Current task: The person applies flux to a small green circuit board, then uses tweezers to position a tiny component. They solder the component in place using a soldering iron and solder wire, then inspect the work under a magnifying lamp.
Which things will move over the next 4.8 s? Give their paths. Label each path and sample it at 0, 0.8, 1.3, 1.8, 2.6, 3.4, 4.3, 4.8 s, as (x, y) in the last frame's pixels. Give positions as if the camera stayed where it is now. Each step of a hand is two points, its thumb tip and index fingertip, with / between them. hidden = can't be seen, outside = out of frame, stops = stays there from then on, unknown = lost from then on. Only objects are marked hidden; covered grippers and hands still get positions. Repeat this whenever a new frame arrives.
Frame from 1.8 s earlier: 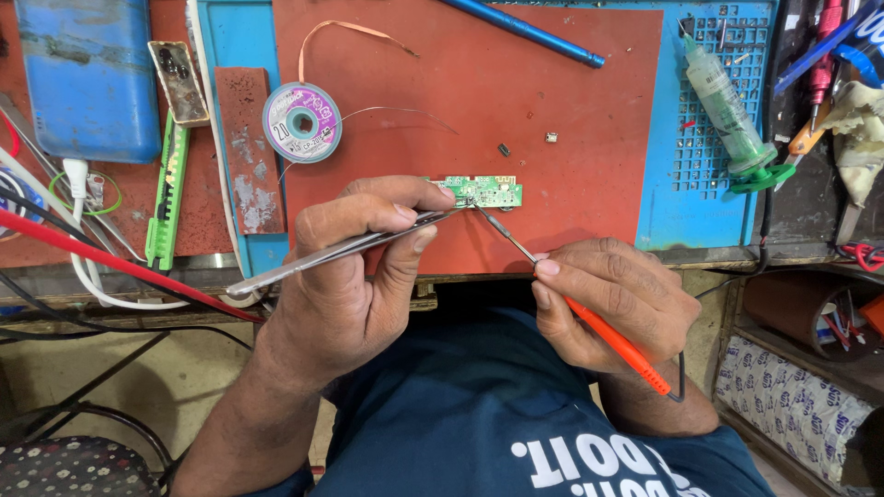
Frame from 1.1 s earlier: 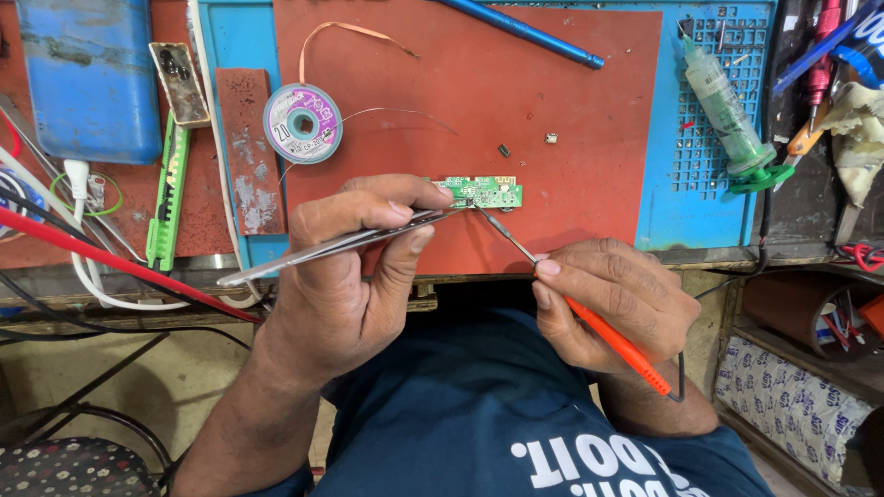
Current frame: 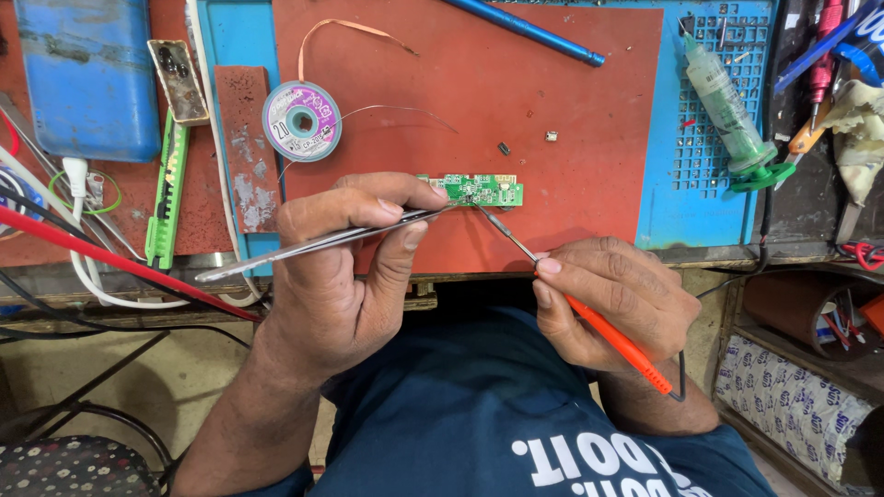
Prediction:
orange soldering iron: (579, 305) (576, 304) (575, 304) (577, 305) (578, 306) (583, 307) (617, 309) (605, 308)
right hand: (539, 268)/(548, 257) (539, 268)/(546, 256) (537, 266)/(548, 255) (538, 268)/(548, 257) (539, 267)/(550, 255) (547, 271)/(561, 260) (581, 278)/(605, 261) (560, 268)/(573, 259)

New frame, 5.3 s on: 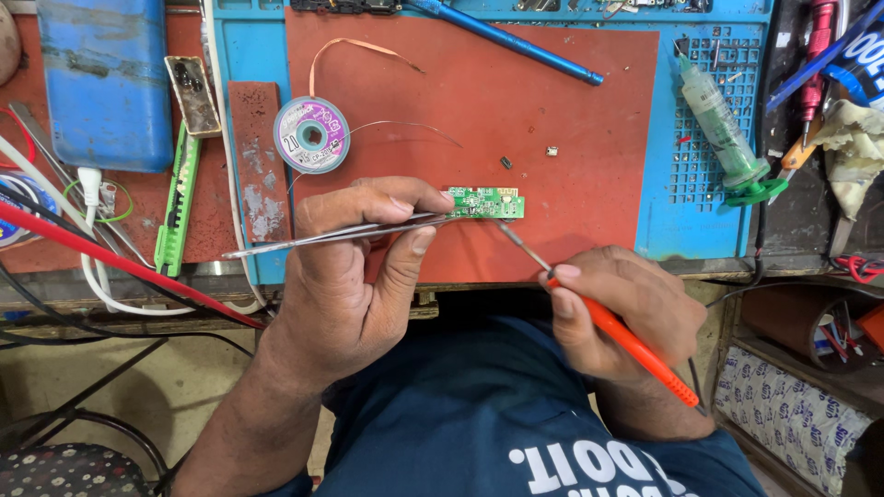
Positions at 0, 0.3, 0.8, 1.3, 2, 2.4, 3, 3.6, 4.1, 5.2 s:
metal tweezers: (345, 235) (343, 228) (344, 231) (353, 223) (343, 229) (347, 230) (343, 229) (345, 229) (350, 233) (333, 247)
orange soldering iron: (598, 313) (583, 209) (524, 177) (543, 171) (580, 310) (568, 312) stops
small green circuit board: (478, 203) (478, 197) (473, 201) (460, 199) (481, 189) stops
right hand: (554, 277)/(570, 265) (515, 239)/(547, 203) (542, 211)/(497, 181) (500, 202)/(517, 183) (554, 283)/(570, 266) (542, 275)/(552, 264) stops

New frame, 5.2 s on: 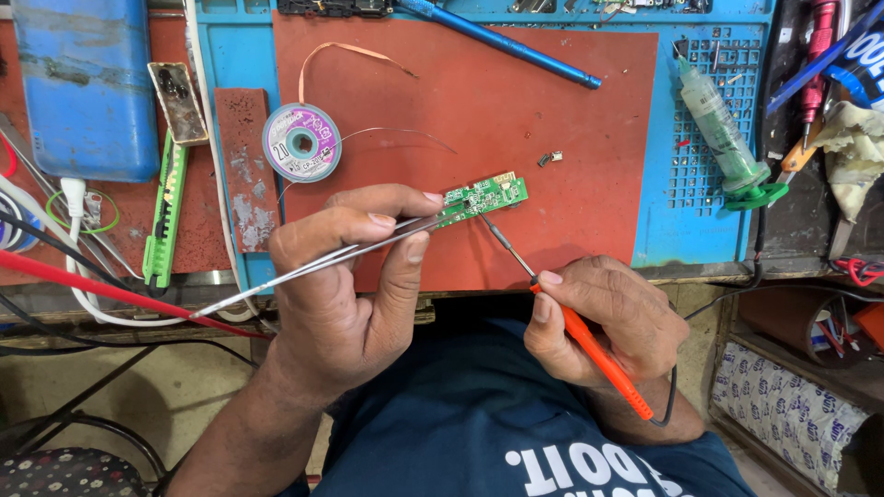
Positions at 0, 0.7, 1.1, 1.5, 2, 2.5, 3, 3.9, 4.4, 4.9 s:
metal tweezers: (326, 262) (348, 272) (353, 267) stops
right hand: (542, 281)/(553, 270) (560, 287)/(569, 274) (550, 281)/(560, 269) (547, 283)/(557, 269) (545, 282)/(556, 268) (543, 280)/(554, 268) (546, 282)/(555, 267) (551, 283)/(561, 268) stops

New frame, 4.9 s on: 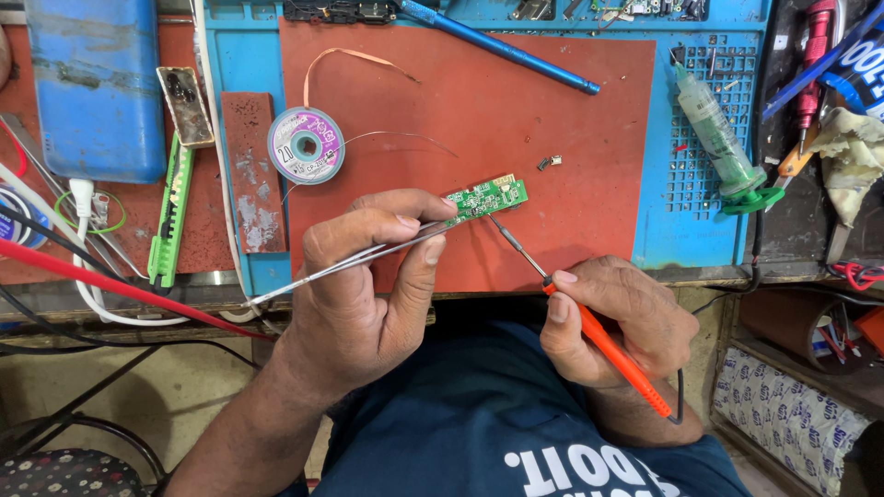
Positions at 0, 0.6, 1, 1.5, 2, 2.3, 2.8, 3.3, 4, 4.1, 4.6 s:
metal tweezers: (356, 260) (351, 257) (350, 258) (349, 259) (350, 258) (318, 252) (303, 235) (331, 242) (328, 272) (323, 265) (332, 260)
orange soldering iron: (581, 316) (586, 315) (581, 315) (580, 314) (581, 315) (601, 283) (576, 220) (551, 190) (571, 203) (562, 191) (557, 189)
small green circuit board: (482, 199) (484, 201) (482, 201) (480, 201) (481, 201) (472, 204) (475, 214) (465, 220) (476, 208) stops
right hand: (560, 286)/(570, 271) (569, 285)/(578, 269) (560, 283)/(568, 266) (557, 283)/(566, 268) (560, 283)/(568, 266) (566, 290)/(579, 255) (471, 259)/(549, 199) (503, 233)/(517, 179) (506, 229)/(524, 204) (505, 228)/(521, 200) (516, 215)/(520, 195)

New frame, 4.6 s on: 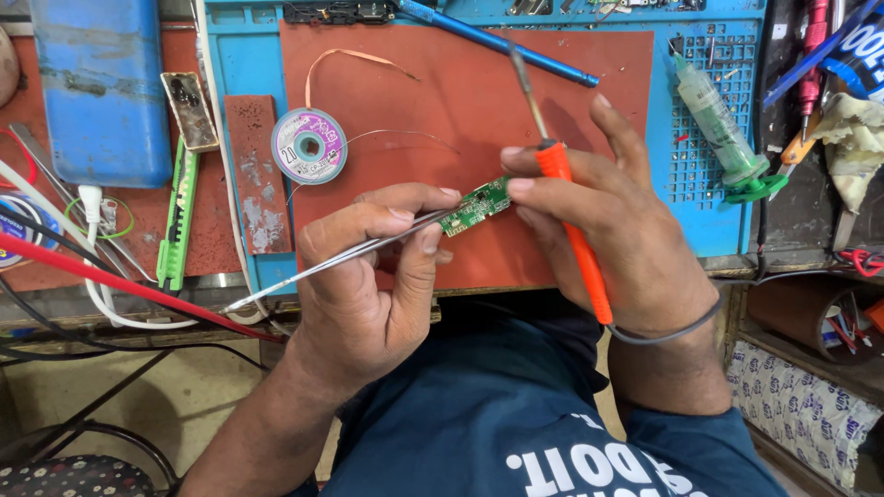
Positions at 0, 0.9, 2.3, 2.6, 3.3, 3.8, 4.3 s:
metal tweezers: (343, 257) (374, 259) (380, 277) stops
orange soldering iron: (559, 182) (611, 279) (585, 300) (581, 298) stops
left hand: (435, 236)/(396, 210) (451, 230)/(413, 207) (458, 237)/(417, 219) stops
right hand: (521, 209)/(523, 189) (611, 301)/(633, 250) (552, 270)/(566, 254) stops

